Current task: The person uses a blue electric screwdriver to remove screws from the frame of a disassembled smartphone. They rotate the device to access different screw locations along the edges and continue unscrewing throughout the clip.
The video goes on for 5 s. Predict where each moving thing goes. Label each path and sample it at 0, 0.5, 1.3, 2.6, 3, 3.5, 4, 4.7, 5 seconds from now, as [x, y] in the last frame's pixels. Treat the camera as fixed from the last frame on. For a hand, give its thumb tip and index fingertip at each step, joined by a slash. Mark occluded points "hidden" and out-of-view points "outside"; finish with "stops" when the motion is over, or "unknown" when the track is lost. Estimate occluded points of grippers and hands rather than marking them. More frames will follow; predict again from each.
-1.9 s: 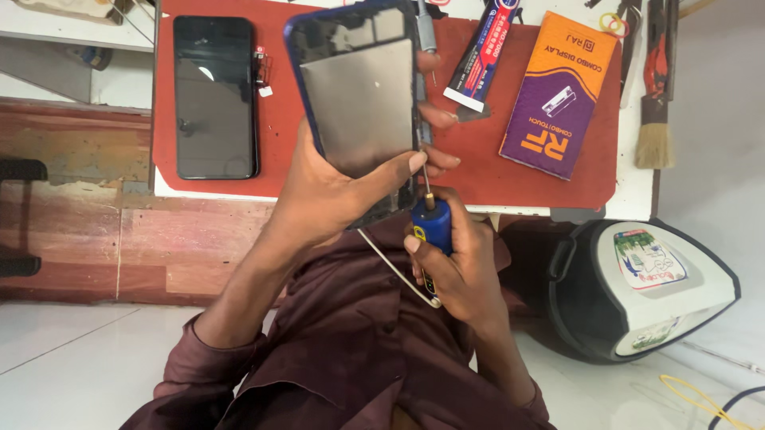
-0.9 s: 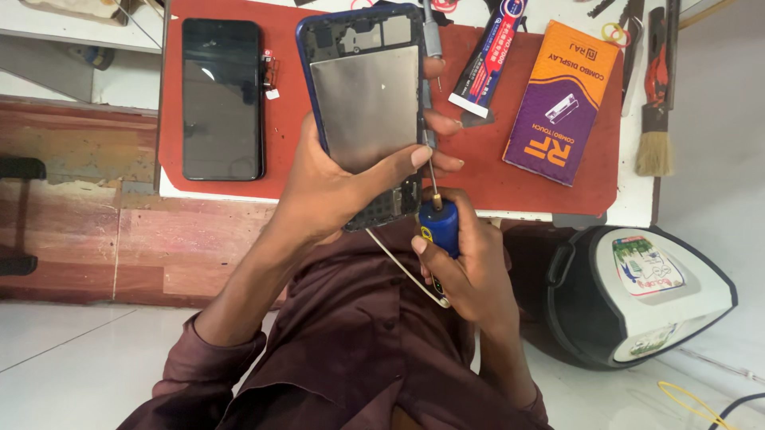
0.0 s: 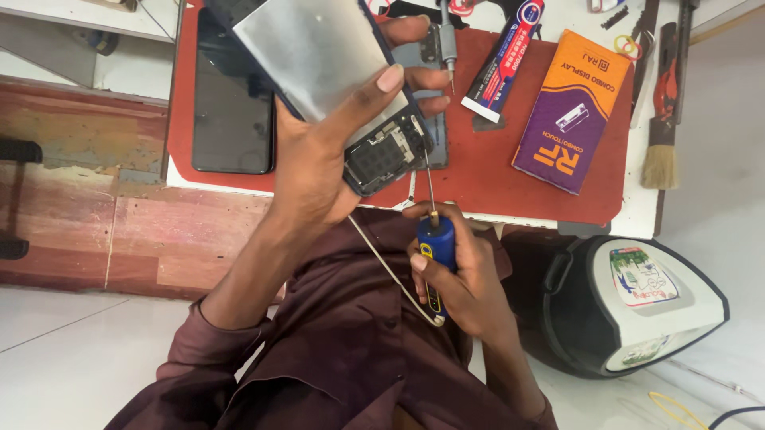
disassembled blue smartphone frame: [320, 69] [318, 71] [326, 95] [299, 81] [302, 74] [289, 77] [289, 90] [316, 95] [321, 67]
blue electric screwdriver with white cable: [436, 253] [437, 252] [473, 216] [444, 255] [450, 256] [446, 254] [445, 257] [470, 250] [443, 256]
left hand: [389, 77]/[386, 31] [388, 78]/[389, 55] [386, 97]/[371, 29] [436, 140]/[413, 61] [430, 154]/[413, 83] [420, 146]/[400, 83] [421, 144]/[400, 83] [443, 157]/[422, 95] [411, 177]/[411, 99]
right hand: [414, 256]/[410, 215] [414, 250]/[410, 219] [439, 208]/[465, 161] [419, 257]/[410, 195] [426, 255]/[415, 204] [424, 255]/[411, 210] [424, 257]/[412, 215] [448, 248]/[446, 197] [424, 262]/[412, 206]

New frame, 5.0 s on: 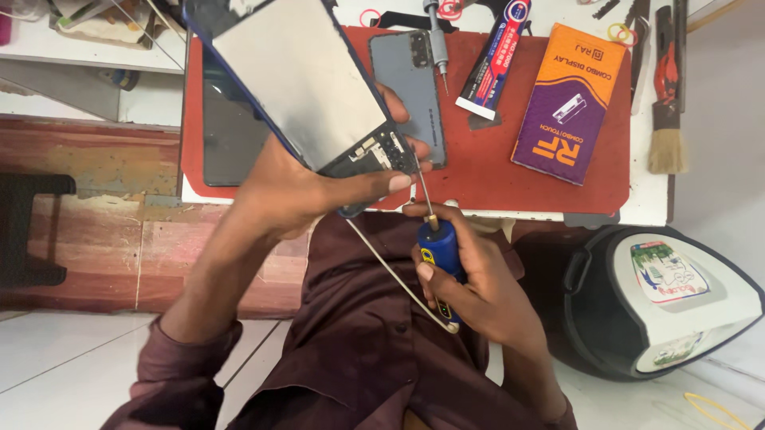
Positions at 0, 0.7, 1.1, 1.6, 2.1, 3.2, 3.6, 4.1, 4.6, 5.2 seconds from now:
disassembled blue smartphone frame: [305, 86] [278, 80] [276, 86] [274, 89] [288, 90] [317, 100] [324, 156] [340, 197] [341, 185] [347, 172]
blue electric screwdriver with white cable: [440, 259] [429, 260] [430, 259] [431, 261] [434, 264] [448, 263] [447, 268] [454, 270] [466, 275] [471, 277]
left hand: [397, 183]/[393, 110] [388, 171]/[383, 106] [391, 168]/[379, 106] [392, 164]/[379, 102] [397, 165]/[386, 106] [427, 168]/[410, 100] [446, 175]/[450, 120] [467, 182]/[486, 151] [470, 177]/[479, 140] [469, 177]/[455, 143]
right hand: [420, 267]/[408, 212] [405, 263]/[397, 227] [406, 262]/[397, 226] [408, 262]/[399, 228] [411, 265]/[406, 228] [423, 262]/[423, 212] [424, 265]/[426, 215] [434, 264]/[440, 219] [445, 273]/[446, 236] [446, 274]/[446, 244]

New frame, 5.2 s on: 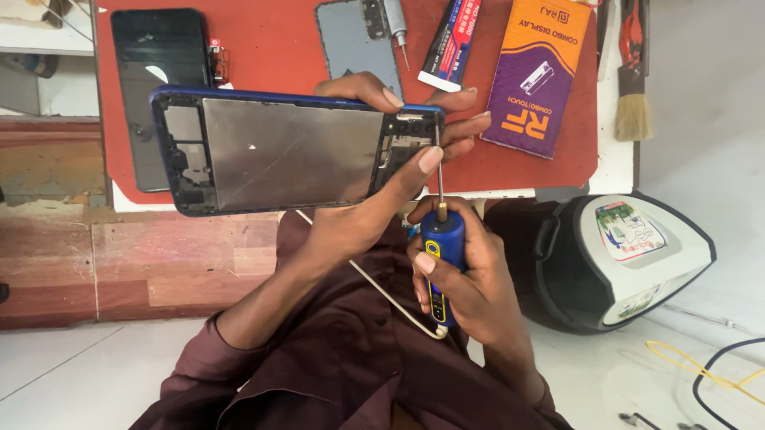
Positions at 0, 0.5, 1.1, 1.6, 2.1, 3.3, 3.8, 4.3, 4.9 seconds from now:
disassembled blue smartphone frame: [295, 153] [302, 162] [286, 145] [292, 158] [295, 156] [289, 148] [298, 154] [295, 163] [297, 170]
blue electric screwdriver with white cable: [442, 254] [445, 248] [441, 250] [438, 252] [439, 252] [437, 252] [439, 252] [429, 252] [427, 249]
left hand: [433, 149]/[416, 112] [437, 150]/[440, 115] [425, 142]/[407, 115] [424, 142]/[413, 117] [428, 142]/[437, 103] [421, 138]/[425, 105] [428, 141]/[431, 95] [422, 139]/[425, 97] [420, 139]/[439, 115]
right hand: [416, 255]/[414, 221] [423, 246]/[419, 216] [416, 253]/[411, 220] [418, 252]/[411, 222] [418, 254]/[413, 221] [420, 252]/[410, 219] [419, 252]/[412, 219] [410, 249]/[406, 213] [407, 243]/[406, 203]

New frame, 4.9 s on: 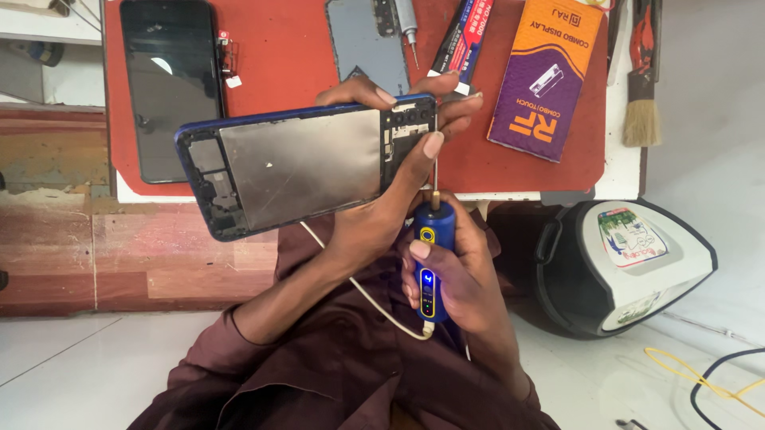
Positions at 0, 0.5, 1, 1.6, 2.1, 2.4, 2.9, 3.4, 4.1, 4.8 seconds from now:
disassembled blue smartphone frame: [308, 165] [303, 166] [304, 172] [306, 193] [295, 173] [297, 175] [303, 183] [301, 187] [304, 174] [308, 176]
left hand: [433, 138]/[452, 115] [427, 134]/[426, 97] [427, 137]/[435, 100] [434, 136]/[438, 99] [427, 136]/[433, 81] [427, 144]/[432, 85] [435, 146]/[443, 97] [431, 141]/[441, 100] [446, 138]/[460, 91] [438, 145]/[439, 107]
right hand: [414, 242]/[413, 202] [411, 242]/[408, 205] [410, 246]/[406, 208] [413, 248]/[413, 211] [412, 262]/[409, 226] [409, 263]/[407, 227] [413, 257]/[410, 218] [411, 258]/[405, 218] [420, 256]/[419, 224] [418, 254]/[419, 215]

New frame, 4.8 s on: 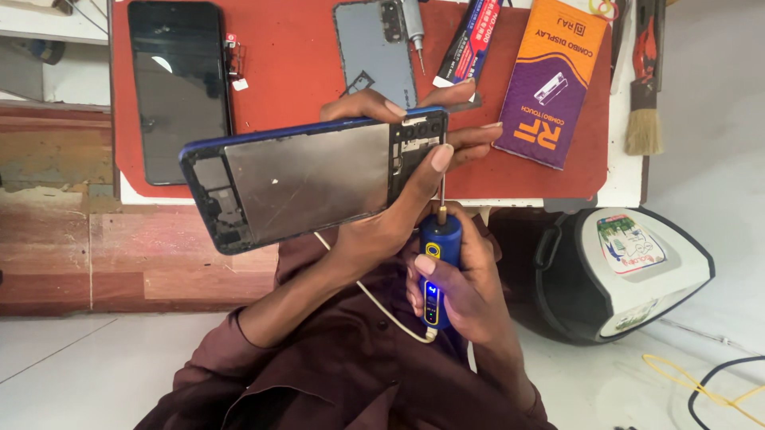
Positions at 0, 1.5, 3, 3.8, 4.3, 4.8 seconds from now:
disassembled blue smartphone frame: [314, 179] [303, 139] [299, 134] [304, 113] [294, 103] [280, 112]
left hand: [444, 151]/[445, 113] [425, 145]/[418, 115] [424, 147]/[403, 111] [427, 161]/[408, 112] [425, 163]/[398, 114] [422, 158]/[403, 117]
right hand: [421, 258]/[422, 219] [413, 256]/[412, 222] [414, 259]/[411, 229] [419, 262]/[418, 231] [423, 271]/[419, 232] [415, 272]/[406, 237]

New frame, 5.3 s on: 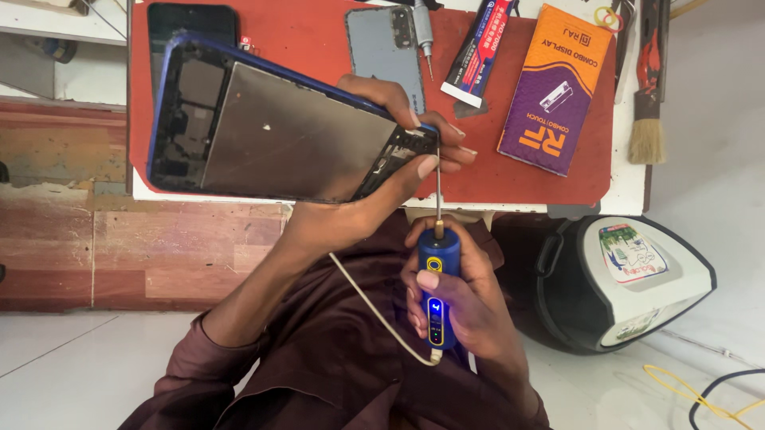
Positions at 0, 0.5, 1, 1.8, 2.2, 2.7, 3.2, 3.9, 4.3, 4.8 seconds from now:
disassembled blue smartphone frame: [292, 127] [289, 125] [286, 121] [290, 124] [301, 128] [299, 173] [288, 175] [295, 188] [299, 189] [306, 201]
blue electric screwdriver with white cable: [439, 275] [436, 275] [436, 275] [435, 272] [454, 271] [438, 275] [429, 277] stops
left hand: [431, 155]/[415, 127] [426, 157]/[419, 121] [421, 158]/[412, 121] [423, 156]/[403, 127] [416, 150]/[389, 105] [446, 200]/[454, 204] [436, 173]/[409, 76] [435, 172]/[467, 153] [435, 167]/[465, 145] [437, 165]/[461, 136]
right hand: [418, 275]/[412, 240] [417, 275]/[410, 241] [416, 274]/[411, 241] [414, 274]/[410, 242] [444, 279]/[430, 233] [427, 283]/[420, 224] [414, 284]/[413, 217] [408, 281]/[400, 244] [408, 277]/[401, 236] [412, 279]/[408, 238]

